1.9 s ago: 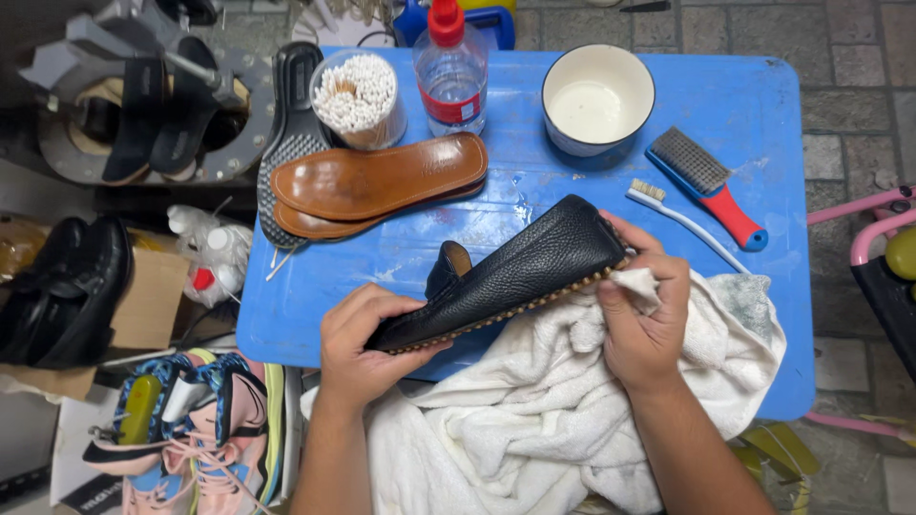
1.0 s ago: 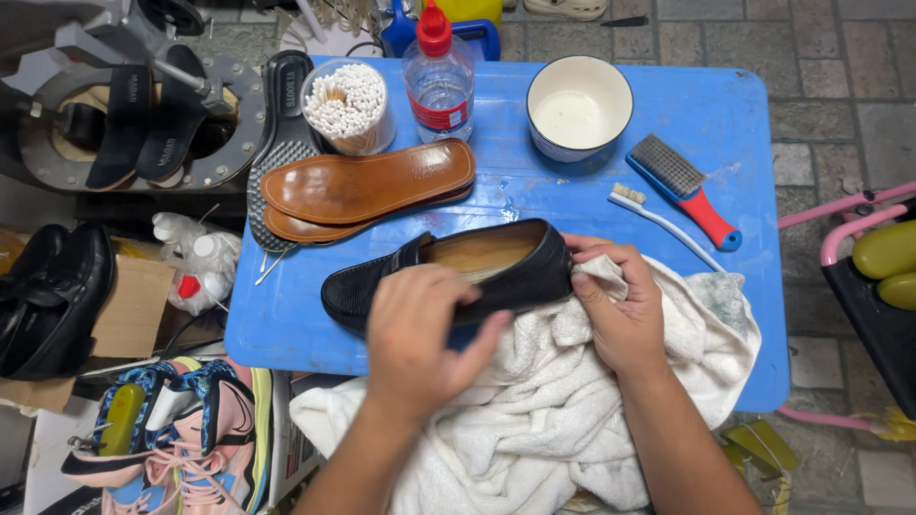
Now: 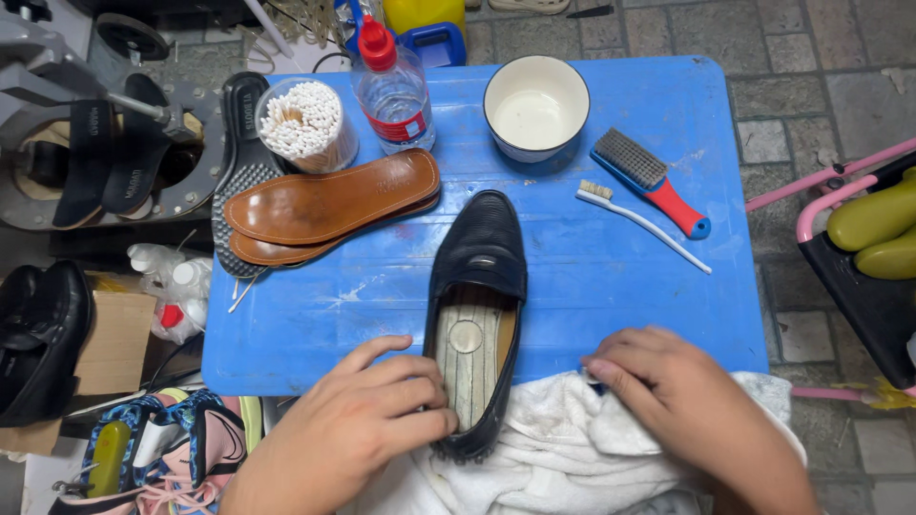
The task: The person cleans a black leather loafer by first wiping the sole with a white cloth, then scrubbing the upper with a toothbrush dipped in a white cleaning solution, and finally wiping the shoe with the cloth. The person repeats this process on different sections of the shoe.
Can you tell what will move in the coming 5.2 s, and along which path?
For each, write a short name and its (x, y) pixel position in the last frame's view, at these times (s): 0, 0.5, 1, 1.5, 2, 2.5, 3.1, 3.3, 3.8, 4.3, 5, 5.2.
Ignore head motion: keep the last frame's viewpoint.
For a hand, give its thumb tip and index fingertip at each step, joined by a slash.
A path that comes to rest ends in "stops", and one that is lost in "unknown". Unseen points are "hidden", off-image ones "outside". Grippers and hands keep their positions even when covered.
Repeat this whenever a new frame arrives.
black leather loafer: (477, 322) (410, 300) (401, 295) (306, 313) (367, 303) (437, 289) (441, 293) (440, 299) (426, 319) (439, 303) stops
white towel: (551, 451) (540, 433) (560, 402) (552, 385) (555, 436) (537, 434) stops
white toothbrush: (643, 223) (643, 223) (643, 223) (643, 223) (643, 223) (633, 220) (583, 118) (567, 129) (579, 110) (560, 246) (571, 202) (564, 208)
left hand: (417, 440)/(448, 423) (318, 379)/(338, 363) (389, 368)/(383, 351) (294, 405)/(279, 388) (350, 397)/(346, 375) (426, 351)/(435, 333) (422, 333)/(417, 329) (423, 316)/(425, 301) (410, 283)/(441, 255) (425, 272)/(445, 237) (420, 269)/(450, 235) (414, 270)/(447, 234)
right hand: (600, 371)/(593, 366) (610, 253)/(630, 236) (576, 248)/(608, 246) (464, 256)/(457, 219) (527, 371)/(517, 335) (633, 238)/(647, 228) (602, 123)/(588, 113) (585, 128)/(570, 123) (575, 122)/(569, 109) (572, 259)/(572, 244) (575, 215)/(574, 200) (571, 219)/(570, 203)

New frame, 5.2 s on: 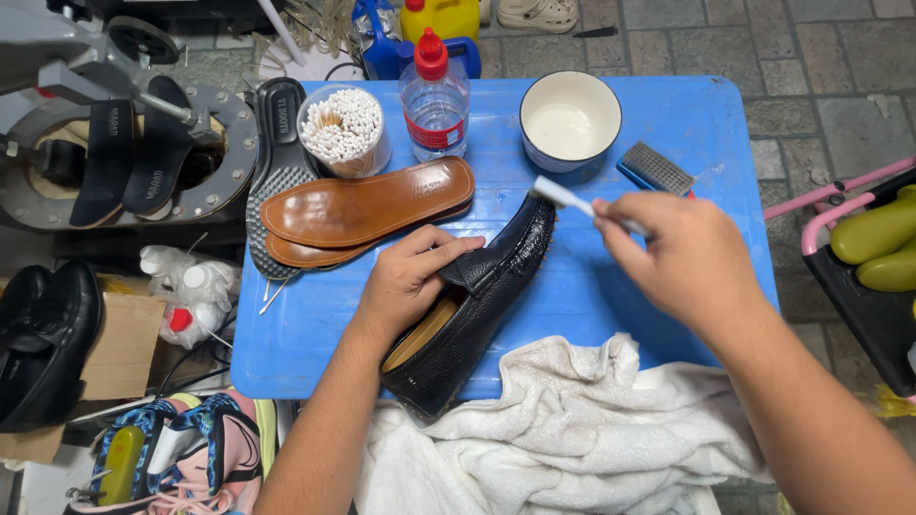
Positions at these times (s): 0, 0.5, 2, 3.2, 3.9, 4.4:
black leather loafer: (469, 308) (471, 297) (468, 296) (465, 294) (463, 288) (450, 290)
white toothbrush: (601, 215) (525, 328) (587, 168) (520, 318) (494, 348) (624, 180)
left hand: (442, 273)/(479, 237) (441, 263)/(474, 229) (456, 262)/(469, 224) (457, 254)/(464, 230) (452, 254)/(462, 224) (394, 282)/(396, 228)
right hand: (604, 226)/(603, 210) (535, 345)/(537, 331) (599, 171)/(602, 155) (527, 325)/(533, 322) (513, 349)/(513, 334) (637, 198)/(636, 172)

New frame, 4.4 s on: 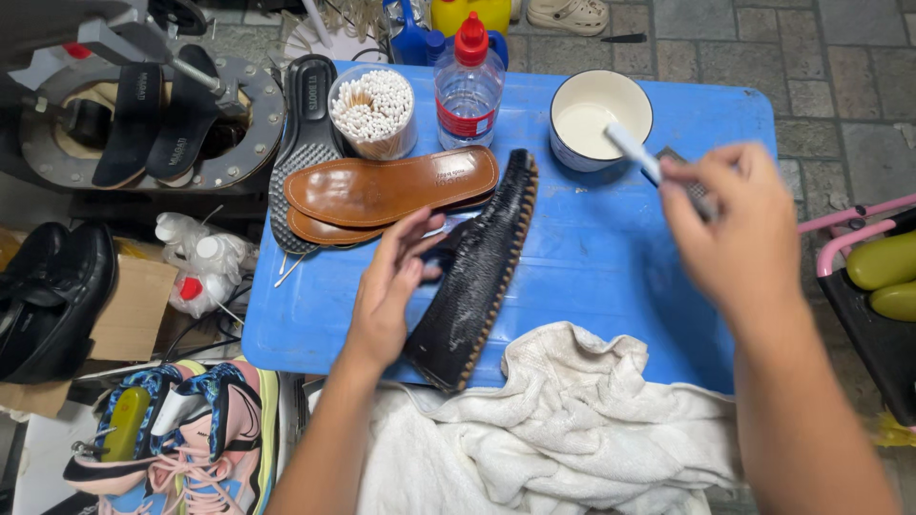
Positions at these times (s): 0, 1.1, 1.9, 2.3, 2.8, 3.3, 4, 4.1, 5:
black leather loafer: (474, 275) (491, 272) (497, 269) (502, 270) (506, 271) (488, 262) (492, 262) stops
white toothbrush: (658, 175) (519, 330) (522, 319) (477, 378) (476, 373) (506, 356) (544, 303) (601, 254) (620, 165)
left hand: (419, 262)/(423, 210) (477, 342)/(408, 305) (483, 345)/(414, 326) (483, 343)/(412, 331) (495, 360)/(391, 340) (483, 345)/(377, 301) (484, 338)/(399, 292) (486, 339)/(407, 295) (485, 335)/(413, 289)
right hand: (669, 195)/(670, 168) (534, 337)/(534, 330) (520, 351)/(522, 338) (495, 396)/(489, 375) (495, 399)/(484, 372) (518, 368)/(516, 358) (548, 325)/(547, 319) (608, 270)/(610, 252) (633, 183)/(632, 163)

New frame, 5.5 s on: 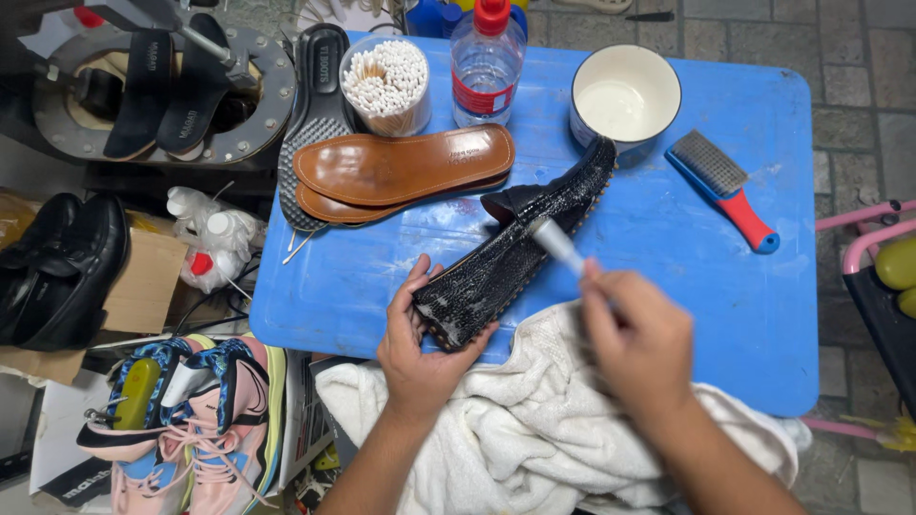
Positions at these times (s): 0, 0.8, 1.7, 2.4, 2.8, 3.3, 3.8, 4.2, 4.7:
white toothbrush: (582, 267) (499, 342) (546, 307) (485, 353) (489, 335) (593, 269) (700, 111) (653, 109) (671, 239)
left hand: (492, 324)/(425, 274) (497, 336)/(422, 296) (489, 324)/(393, 269) (494, 325)/(393, 262) (496, 327)/(398, 264) (487, 323)/(398, 257) (470, 329)/(399, 253) (464, 323)/(409, 264) (462, 321)/(407, 265)
right hand: (588, 287)/(586, 279) (524, 384)/(504, 340) (545, 322)/(554, 328) (507, 373)/(496, 339) (503, 363)/(495, 338) (595, 287)/(599, 277) (708, 129)/(712, 114) (659, 119)/(658, 112) (676, 257)/(682, 232)

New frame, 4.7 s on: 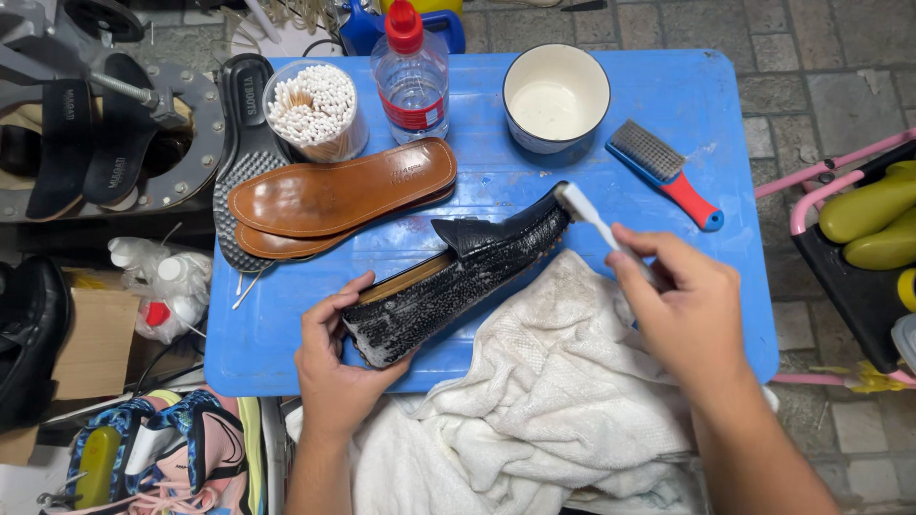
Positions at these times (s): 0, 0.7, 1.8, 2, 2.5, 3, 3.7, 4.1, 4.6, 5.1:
white toothbrush: (611, 239) (613, 249) (563, 296) (620, 249) (624, 226) (602, 240) (571, 263) (584, 261) (553, 282) (604, 221)
left hand: (418, 343)/(354, 294) (418, 345)/(354, 300) (429, 352)/(363, 312) stops
right hand: (618, 256)/(621, 230) (623, 264)/(622, 244) (568, 318)/(567, 301) (618, 266)/(622, 251) (631, 236)/(628, 219) (603, 260)/(600, 244) (564, 291)/(567, 279) (583, 282)/(584, 266) (572, 292)/(576, 285) (604, 234)/(608, 221)

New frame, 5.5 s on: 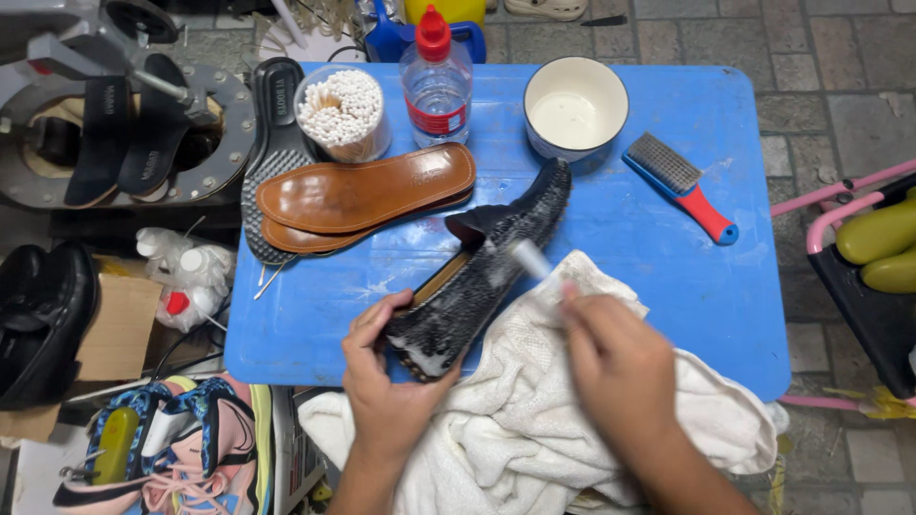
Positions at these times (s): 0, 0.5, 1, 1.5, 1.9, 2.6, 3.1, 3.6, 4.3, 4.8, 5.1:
black leather loafer: (478, 275) (498, 266) (497, 263) (483, 266) (473, 262) (481, 271) (486, 273) (482, 269) (486, 269) (474, 279) (485, 283)
white toothbrush: (558, 285) (478, 363) (488, 369) (532, 316) (560, 267) (620, 234) (629, 223) (537, 299) (598, 268) (697, 243) (713, 256)
left hand: (466, 349)/(389, 307) (477, 352)/(407, 306) (480, 352)/(388, 300) (468, 345)/(388, 301) (454, 342)/(378, 296) (438, 341)/(378, 297) (436, 341)/(374, 301) (440, 342)/(377, 299) (442, 342)/(377, 303) (413, 343)/(389, 322) (395, 361)/(411, 318)
right hand: (566, 312)/(563, 291) (502, 386)/(490, 358) (509, 397)/(493, 363) (538, 341)/(536, 332) (556, 299)/(556, 288) (628, 253)/(628, 238) (632, 233)/(633, 214) (542, 317)/(544, 310) (608, 291)/(607, 287) (670, 284)/(690, 248) (623, 353)/(655, 311)

